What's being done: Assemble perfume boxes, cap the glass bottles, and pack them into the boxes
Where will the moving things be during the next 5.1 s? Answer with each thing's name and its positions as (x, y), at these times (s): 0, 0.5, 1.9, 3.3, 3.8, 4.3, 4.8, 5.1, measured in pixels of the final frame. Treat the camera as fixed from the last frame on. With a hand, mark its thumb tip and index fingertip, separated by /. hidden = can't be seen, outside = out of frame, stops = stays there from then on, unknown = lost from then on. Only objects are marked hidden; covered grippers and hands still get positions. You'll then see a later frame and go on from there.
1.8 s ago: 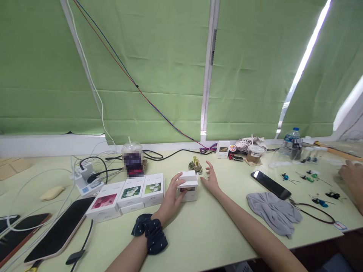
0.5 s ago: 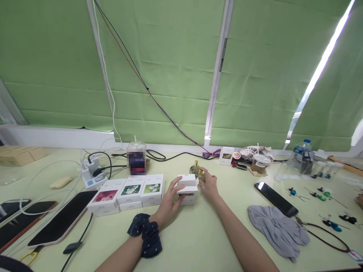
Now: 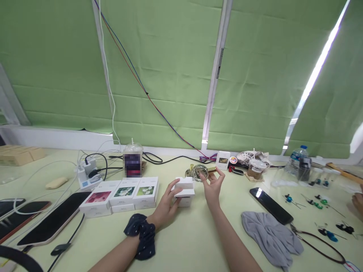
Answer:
glass perfume bottle with gold cap: (201, 172) (191, 177) (188, 185) hidden hidden hidden hidden hidden
left hand: (178, 198)/(183, 191) (184, 197)/(191, 188) (189, 198)/(187, 193) (188, 196)/(183, 185) (185, 193)/(183, 183) (183, 188)/(184, 184) (186, 188)/(185, 182) (186, 188)/(185, 185)
right hand: (202, 174)/(215, 168) (193, 181)/(203, 169) (190, 187)/(186, 181) (188, 186)/(187, 185) (189, 184)/(188, 184) (194, 179)/(192, 178) stops

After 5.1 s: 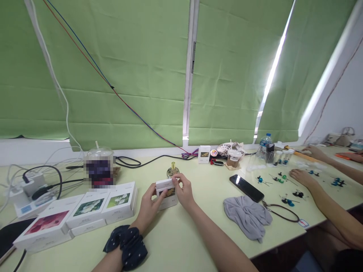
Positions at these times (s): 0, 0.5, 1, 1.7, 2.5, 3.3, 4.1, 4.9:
left hand: (166, 190)/(165, 187) (167, 190)/(165, 186) (167, 190)/(163, 184) (166, 190)/(157, 184) (166, 191)/(160, 184) (167, 190)/(159, 184) (167, 191)/(164, 183) (165, 191)/(167, 182)
right hand: (174, 177)/(171, 179) (174, 177)/(171, 180) (173, 178)/(171, 181) (173, 179)/(170, 181) (172, 181)/(171, 182) (172, 180)/(172, 182) (172, 181)/(171, 182) (166, 197)/(167, 181)

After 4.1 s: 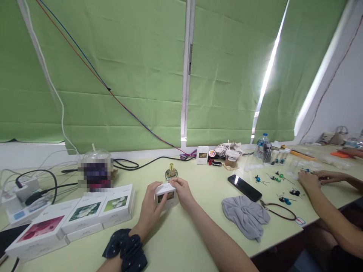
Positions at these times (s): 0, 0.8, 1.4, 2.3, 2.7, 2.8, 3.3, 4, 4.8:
white perfume box with yellow flower picture: (166, 196) (165, 196) (162, 195) (160, 194) (158, 194) (158, 195) (156, 195) (163, 198) (150, 198)
left hand: (165, 193)/(162, 185) (163, 193)/(165, 183) (161, 194)/(161, 184) (163, 198)/(166, 186) (158, 195)/(156, 183) (158, 195)/(157, 185) (160, 195)/(151, 182) (170, 204)/(165, 183) (156, 191)/(146, 195)
right hand: (170, 183)/(170, 183) (164, 199)/(165, 183) (164, 200)/(169, 178) (164, 201)/(161, 193) (162, 202)/(162, 193) (162, 202)/(162, 193) (165, 199)/(165, 190) (163, 204)/(163, 188) (165, 200)/(163, 195)

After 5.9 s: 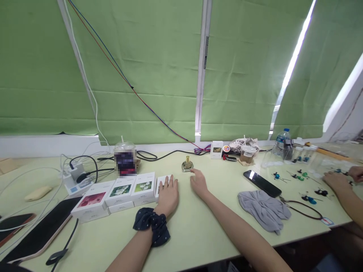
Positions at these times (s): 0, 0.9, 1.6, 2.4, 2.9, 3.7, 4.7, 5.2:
white perfume box with yellow flower picture: (216, 150) (214, 148) (209, 154) (196, 171) (194, 174) (193, 174) (189, 178) (182, 178)
left hand: (173, 190)/(176, 181) (187, 200)/(195, 199) (191, 195)/(196, 188) (185, 186)/(184, 175) (181, 186)/(186, 183) (177, 183)/(181, 184) (185, 187)/(189, 176) (185, 187)/(190, 181)
right hand: (193, 178)/(189, 170) (210, 151)/(226, 147) unknown

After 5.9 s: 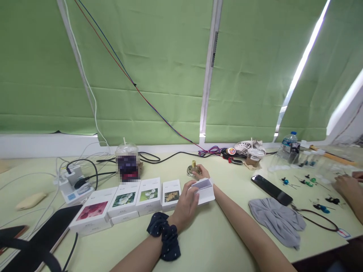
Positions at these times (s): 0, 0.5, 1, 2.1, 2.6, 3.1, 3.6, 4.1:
glass perfume bottle with gold cap: (193, 170) (193, 170) (195, 170) (203, 175) (200, 184) stops
left hand: (196, 195)/(199, 190) (197, 195)/(200, 189) (196, 195)/(201, 192) (197, 193)/(198, 190) (200, 199)/(194, 182) (202, 196)/(190, 176) (203, 196)/(191, 177) (201, 194)/(189, 185)
right hand: (193, 172)/(194, 168) (194, 172)/(195, 169) (195, 173)/(197, 163) (208, 178)/(213, 163) (204, 186)/(202, 173) (205, 185)/(204, 171) (206, 185)/(201, 184) (217, 179)/(215, 177)

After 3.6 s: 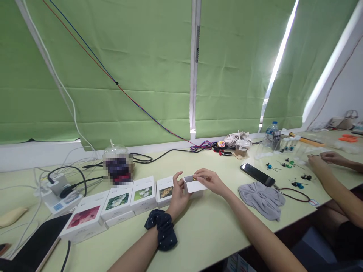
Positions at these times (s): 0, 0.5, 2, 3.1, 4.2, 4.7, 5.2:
left hand: (195, 189)/(183, 173) (194, 187)/(182, 181) (193, 185)/(191, 176) (192, 187)/(187, 177) (193, 187)/(186, 177) (192, 186)/(186, 177) (193, 187)/(193, 178)
right hand: (198, 178)/(193, 178) (207, 171)/(206, 170) (201, 171)/(198, 172) (200, 173)/(198, 174) (201, 173)/(203, 174) stops

